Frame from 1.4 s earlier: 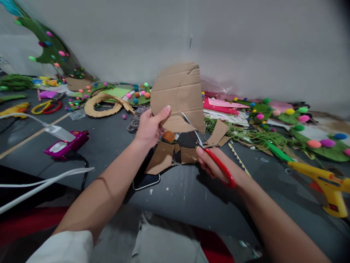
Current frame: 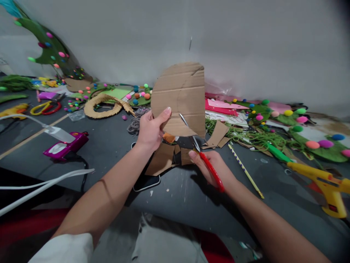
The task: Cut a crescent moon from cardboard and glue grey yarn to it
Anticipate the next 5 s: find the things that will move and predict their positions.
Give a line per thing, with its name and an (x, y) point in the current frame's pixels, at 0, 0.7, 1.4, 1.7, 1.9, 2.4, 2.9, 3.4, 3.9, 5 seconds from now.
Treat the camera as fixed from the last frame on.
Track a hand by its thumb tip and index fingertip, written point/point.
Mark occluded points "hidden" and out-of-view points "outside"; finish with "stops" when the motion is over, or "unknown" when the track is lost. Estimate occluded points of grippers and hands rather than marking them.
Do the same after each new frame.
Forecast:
brown cardboard crescent piece: (179, 99) (179, 97) (179, 109) (177, 110) (177, 110) (176, 109) (177, 109) (179, 111) (176, 107) (139, 89)
left hand: (172, 108)/(171, 106) (173, 108)/(170, 107) (172, 109)/(173, 110) (172, 109)/(169, 107) (171, 109)/(169, 107) (171, 108)/(168, 106) (170, 107)/(169, 106) (175, 113)/(174, 110) (171, 107)/(169, 106) (137, 91)/(136, 90)
right hand: (188, 152)/(206, 167) (196, 148)/(207, 172) (194, 149)/(207, 173) (193, 149)/(204, 172) (193, 148)/(204, 173) (191, 150)/(205, 180) (189, 149)/(202, 174) (194, 148)/(205, 177) (188, 151)/(204, 171) (195, 157)/(211, 176)

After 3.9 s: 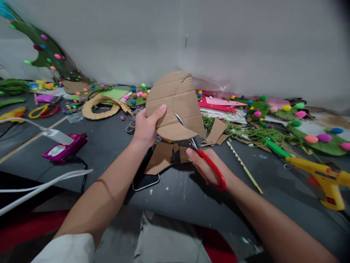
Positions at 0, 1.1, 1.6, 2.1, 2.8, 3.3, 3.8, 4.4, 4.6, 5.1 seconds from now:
brown cardboard crescent piece: (173, 106) (136, 89) (189, 131) (179, 96) (189, 97) (189, 102) (194, 106) (191, 102) (193, 103) (192, 106)
large scissors with red and yellow handles: (196, 149) (199, 150) (223, 127) (217, 131) (208, 143) stops
left hand: (168, 106)/(167, 105) (134, 91)/(133, 89) (180, 118)/(181, 122) (166, 108)/(162, 103) (169, 109)/(168, 103) (171, 111)/(170, 104) (175, 116)/(174, 107) (171, 112)/(168, 106) (174, 114)/(171, 108) (174, 115)/(173, 110)
right hand: (186, 149)/(203, 169) (193, 155)/(209, 173) (203, 135)/(213, 141) (205, 133)/(208, 147) (199, 151)/(208, 160) (197, 146)/(216, 160) (198, 146)/(213, 160) (197, 147)/(212, 161) (197, 147)/(212, 160) (196, 145)/(212, 159)

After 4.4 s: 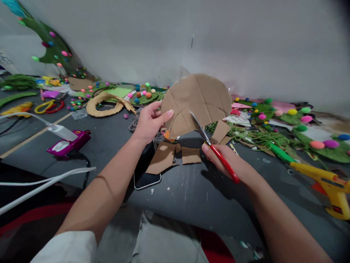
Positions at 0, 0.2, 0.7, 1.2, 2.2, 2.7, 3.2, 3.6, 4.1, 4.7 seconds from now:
brown cardboard crescent piece: (196, 102) (197, 103) (197, 106) (196, 106) (191, 124) (177, 102) (176, 99) (179, 100) (180, 104) (177, 104)
large scissors with red and yellow handles: (210, 144) (211, 144) (210, 144) (209, 145) (233, 130) (237, 129) (209, 141) (205, 147) (208, 147) (204, 148)
small cardboard offcut: hidden hidden hidden hidden (206, 141) (221, 133) hidden hidden hidden hidden
left hand: (175, 111)/(172, 106) (178, 113)/(175, 108) (178, 115)/(177, 109) (178, 115)/(175, 110) (191, 126)/(189, 121) (174, 110)/(173, 106) (172, 104)/(175, 105) (175, 106)/(179, 107) (180, 113)/(179, 109) (179, 113)/(175, 107)
right hand: (201, 148)/(215, 162) (200, 147)/(215, 161) (199, 146)/(215, 161) (197, 147)/(217, 162) (208, 138)/(215, 142) (219, 133)/(225, 135) (199, 148)/(215, 153) (197, 153)/(205, 159) (201, 155)/(207, 162) (195, 155)/(204, 164)

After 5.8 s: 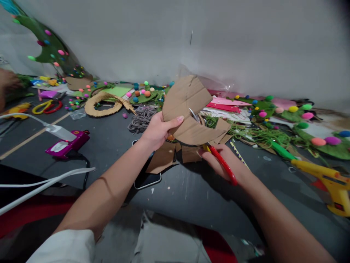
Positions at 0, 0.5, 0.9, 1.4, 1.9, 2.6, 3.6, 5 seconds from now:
brown cardboard crescent piece: (183, 110) (179, 108) (179, 108) (174, 110) (176, 110) (178, 114) (181, 115) (179, 118)
large scissors with red and yellow handles: (209, 146) (207, 146) (207, 147) (202, 150) (204, 148) (207, 148) (211, 148) (208, 152)
left hand: (186, 118)/(182, 113) (183, 116)/(179, 111) (183, 117)/(179, 112) (176, 113)/(173, 107) (177, 111)/(173, 106) (182, 116)/(179, 112) (183, 114)/(179, 111) (181, 112)/(174, 107)
right hand: (199, 154)/(211, 162) (196, 155)/(210, 164) (199, 155)/(211, 163) (190, 155)/(209, 164) (192, 153)/(209, 166) (193, 156)/(207, 165) (199, 153)/(209, 164) (193, 151)/(204, 169)

